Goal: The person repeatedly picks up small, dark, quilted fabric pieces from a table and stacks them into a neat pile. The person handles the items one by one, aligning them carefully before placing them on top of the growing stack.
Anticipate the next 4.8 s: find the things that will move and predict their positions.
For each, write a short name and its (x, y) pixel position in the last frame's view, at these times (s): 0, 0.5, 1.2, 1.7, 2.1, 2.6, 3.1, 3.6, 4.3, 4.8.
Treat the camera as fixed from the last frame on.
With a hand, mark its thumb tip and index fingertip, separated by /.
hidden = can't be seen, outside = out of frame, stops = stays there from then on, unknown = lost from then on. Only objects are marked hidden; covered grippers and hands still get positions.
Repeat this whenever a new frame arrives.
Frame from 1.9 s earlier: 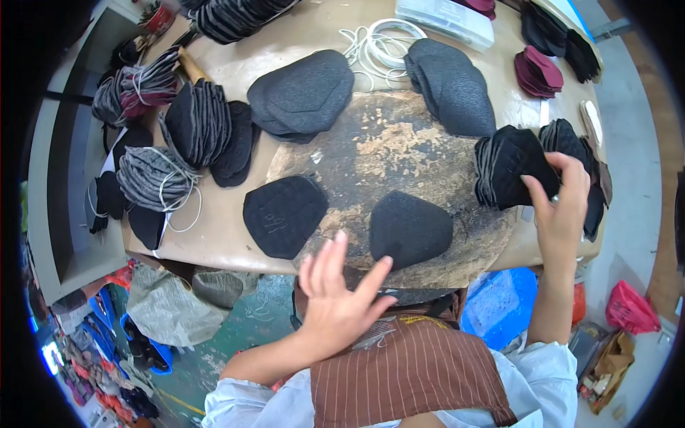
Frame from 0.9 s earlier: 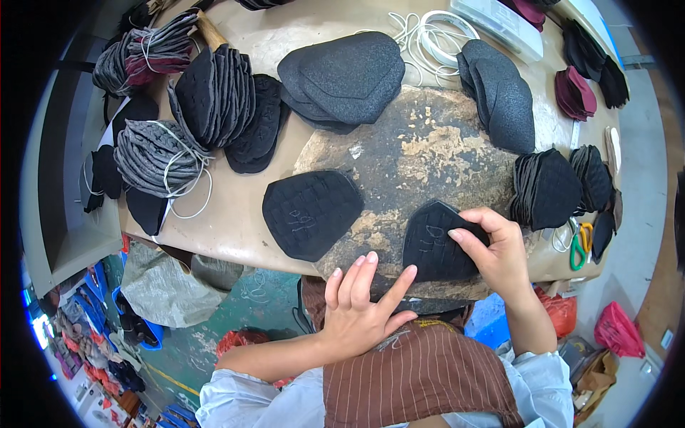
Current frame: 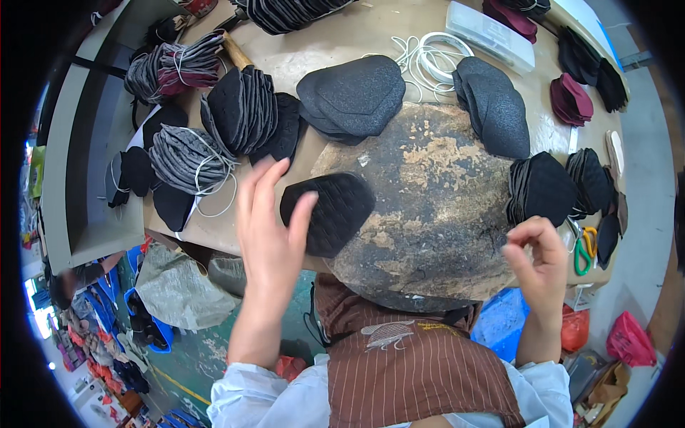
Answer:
black quilted fabric piece: (549, 188) (544, 187) (441, 244) (437, 244) (435, 243) (430, 257) (310, 196) stops
black quilted fabric piece: hidden hidden (545, 189) (545, 189) (545, 189) (545, 189) (545, 189) (543, 189) (559, 246) (439, 255)
dark grey foam pad: (358, 90) (389, 82) (421, 236) (421, 236) (421, 236) (430, 249) hidden hidden hidden hidden
dark grey foam pad: hidden hidden (357, 95) (357, 95) (357, 95) (357, 95) (349, 86) (435, 249) (421, 244) (421, 244)
left hand: (298, 193)/(280, 161) (377, 120)/(381, 105) (410, 323)/(405, 286) (413, 325)/(410, 283) (408, 321)/(409, 278) (428, 262)/(416, 215) (366, 126)/(367, 102) (404, 292)/(424, 268) (408, 310)/(421, 275) (405, 320)/(411, 306)
right hand: (504, 248)/(512, 238) (550, 201)/(566, 167) (449, 237)/(449, 220) (446, 237)/(448, 219) (444, 236)/(451, 220) (446, 261)/(462, 246) (543, 196)/(563, 164) (543, 205)/(568, 175) (564, 243)/(574, 212) (447, 254)/(449, 238)

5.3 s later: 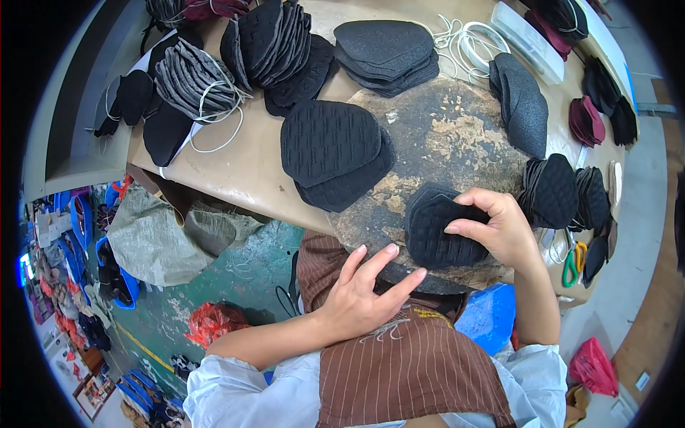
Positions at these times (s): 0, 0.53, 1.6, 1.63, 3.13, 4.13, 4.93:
black quilted fabric piece: (446, 232) (447, 230) (316, 155) (316, 155) (316, 155) hidden hidden
black quilted fabric piece: (555, 190) (555, 190) (545, 225) (528, 246) (446, 232) (324, 158) (324, 158)
black quilted fabric piece: hidden hidden (557, 189) (557, 189) (557, 189) (561, 204) (450, 227)
left hand: (400, 297)/(417, 275) (405, 288)/(416, 264) (402, 304)/(424, 271) (400, 303)/(422, 271) (427, 292)/(414, 268) (410, 298)/(435, 248) (402, 295)/(418, 266)
right hand: (449, 228)/(454, 212) (447, 225)/(455, 211) (556, 233)/(570, 222) (539, 237)/(551, 223) (461, 214)/(471, 206) (564, 212)/(587, 189) (455, 224)/(458, 207)

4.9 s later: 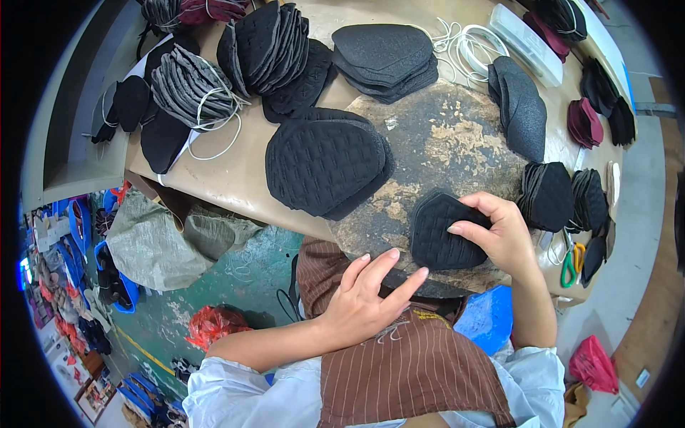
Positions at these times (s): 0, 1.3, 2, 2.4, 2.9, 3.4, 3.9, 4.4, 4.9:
black quilted fabric piece: (449, 232) (328, 163) (325, 168) (325, 168) (325, 168) (325, 168) hidden hidden hidden
black quilted fabric piece: (552, 196) (554, 196) (458, 233) (449, 233) (448, 234) (457, 234) (331, 178) stops
black quilted fabric piece: hidden hidden (551, 197) (551, 197) (551, 197) (551, 197) (549, 196) (503, 248) (449, 232)
dark grey foam pad: hidden (441, 224) (441, 224) (441, 224) (441, 224) (462, 224) hidden hidden hidden
left hand: (402, 299)/(418, 270) (309, 155)/(283, 111) (402, 306)/(412, 279) (403, 302)/(413, 275) (401, 286)/(417, 262) (461, 271)/(450, 217) (360, 221)/(350, 179) (404, 305)/(422, 277) (402, 304)/(417, 276)
right hand: (454, 229)/(457, 212) (557, 206)/(575, 184) (465, 229)/(468, 208) (457, 229)/(461, 206) (454, 225)/(463, 211) (475, 247)/(497, 236) (551, 203)/(573, 178) (514, 242)/(524, 221) (455, 226)/(460, 205)

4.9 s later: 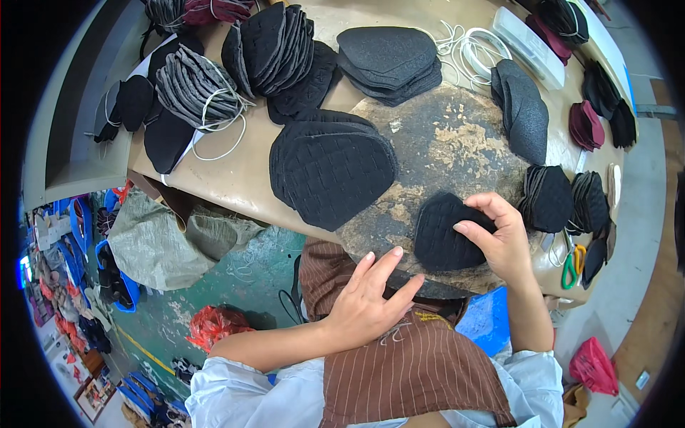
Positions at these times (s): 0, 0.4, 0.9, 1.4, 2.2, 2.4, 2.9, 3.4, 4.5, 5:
black quilted fabric piece: (452, 233) (451, 234) (452, 234) (342, 162) (334, 160) stops
black quilted fabric piece: (551, 198) (551, 198) (551, 198) (551, 198) (551, 198) (550, 197) (563, 223) (456, 241) (453, 242) (465, 248)
dark grey foam pad: (385, 53) (385, 53) (385, 53) (385, 53) (437, 47) (462, 207) (454, 242) (448, 241) (448, 241) (469, 239)
left hand: (405, 304)/(420, 277) (407, 300)/(426, 266) (445, 292)/(438, 241) (334, 111)/(318, 70) (433, 78)/(439, 62) (433, 255)/(454, 229) (405, 303)/(423, 275) (402, 297)/(416, 277) (415, 306)/(419, 267) (461, 258)/(458, 208)
right hand: (458, 228)/(463, 207) (456, 228)/(461, 208) (467, 223)/(478, 213) (505, 253)/(517, 235) (567, 220)/(573, 210) (552, 206)/(570, 188) (562, 233)/(575, 218) (465, 230)/(470, 219) (463, 230)/(469, 224) (477, 248)/(492, 247)

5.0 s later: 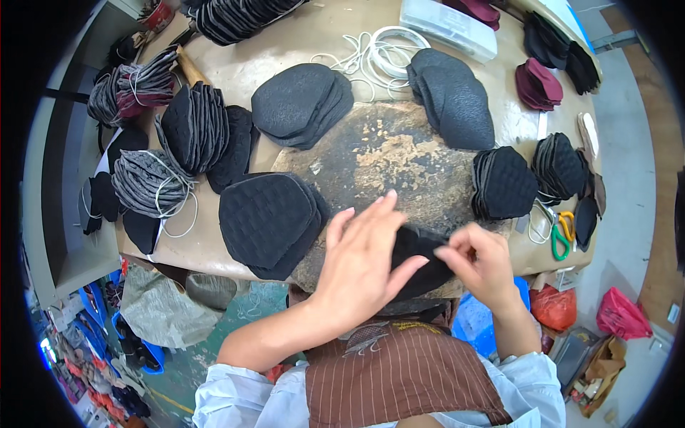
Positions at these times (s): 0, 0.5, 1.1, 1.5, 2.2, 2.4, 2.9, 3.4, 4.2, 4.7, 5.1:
black quilted fabric piece: (417, 262) (276, 219) (276, 219) (276, 219) (276, 219) (276, 219) hidden hidden hidden hidden hidden
black quilted fabric piece: (510, 183) (510, 179) (416, 263) (416, 262) (415, 262) (415, 261) (270, 221) (261, 219) stops
black quilted fabric piece: hidden hidden (508, 181) (508, 181) (508, 181) (508, 181) (508, 180) (495, 232) (413, 267) (413, 264) (419, 264)
left hand: (418, 271)/(400, 225) (320, 264)/(306, 232) (381, 324)/(385, 305) (382, 324)/(388, 300) (387, 315)/(386, 295) (411, 316)/(400, 282) (233, 205)/(200, 175) (373, 319)/(384, 300) (373, 319)/(383, 301) (374, 317)/(386, 296) (417, 303)/(404, 260)
right hand: (436, 255)/(453, 250) (510, 190)/(535, 158) (424, 253)/(427, 238) (422, 253)/(427, 237) (423, 252)/(435, 238) (437, 250)/(451, 241) (516, 182)/(536, 155) (503, 227)/(518, 216) (419, 260)/(425, 245) (418, 253)/(424, 240) (434, 255)/(446, 248)

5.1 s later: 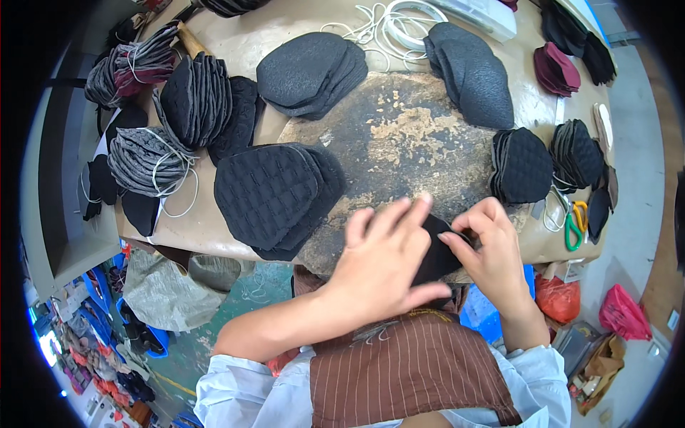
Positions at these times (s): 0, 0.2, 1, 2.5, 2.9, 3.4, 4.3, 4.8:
black quilted fabric piece: (433, 248) (429, 272) (279, 197) (279, 197) (279, 197) hidden hidden hidden
black quilted fabric piece: (527, 165) (527, 165) (526, 162) (425, 248) (420, 281) (283, 203) stops
black quilted fabric piece: hidden hidden hidden (527, 166) (527, 166) (526, 192) (425, 249) (423, 249)
dark grey foam pad: hidden (422, 238) (422, 238) (422, 238) (423, 265) hidden hidden hidden
left hand: (430, 290)/(418, 243) (405, 261)/(390, 211) (388, 302)/(398, 279) (387, 300)/(392, 281) (409, 274)/(388, 223) (375, 302)/(382, 281) (380, 301)/(399, 277) (402, 303)/(397, 273)
right hand: (448, 239)/(462, 232) (473, 251)/(490, 226) (529, 172)/(544, 150) (433, 237)/(444, 228) (458, 260)/(470, 237) (535, 197)/(549, 186) (433, 238)/(443, 227) (437, 234)/(448, 224)

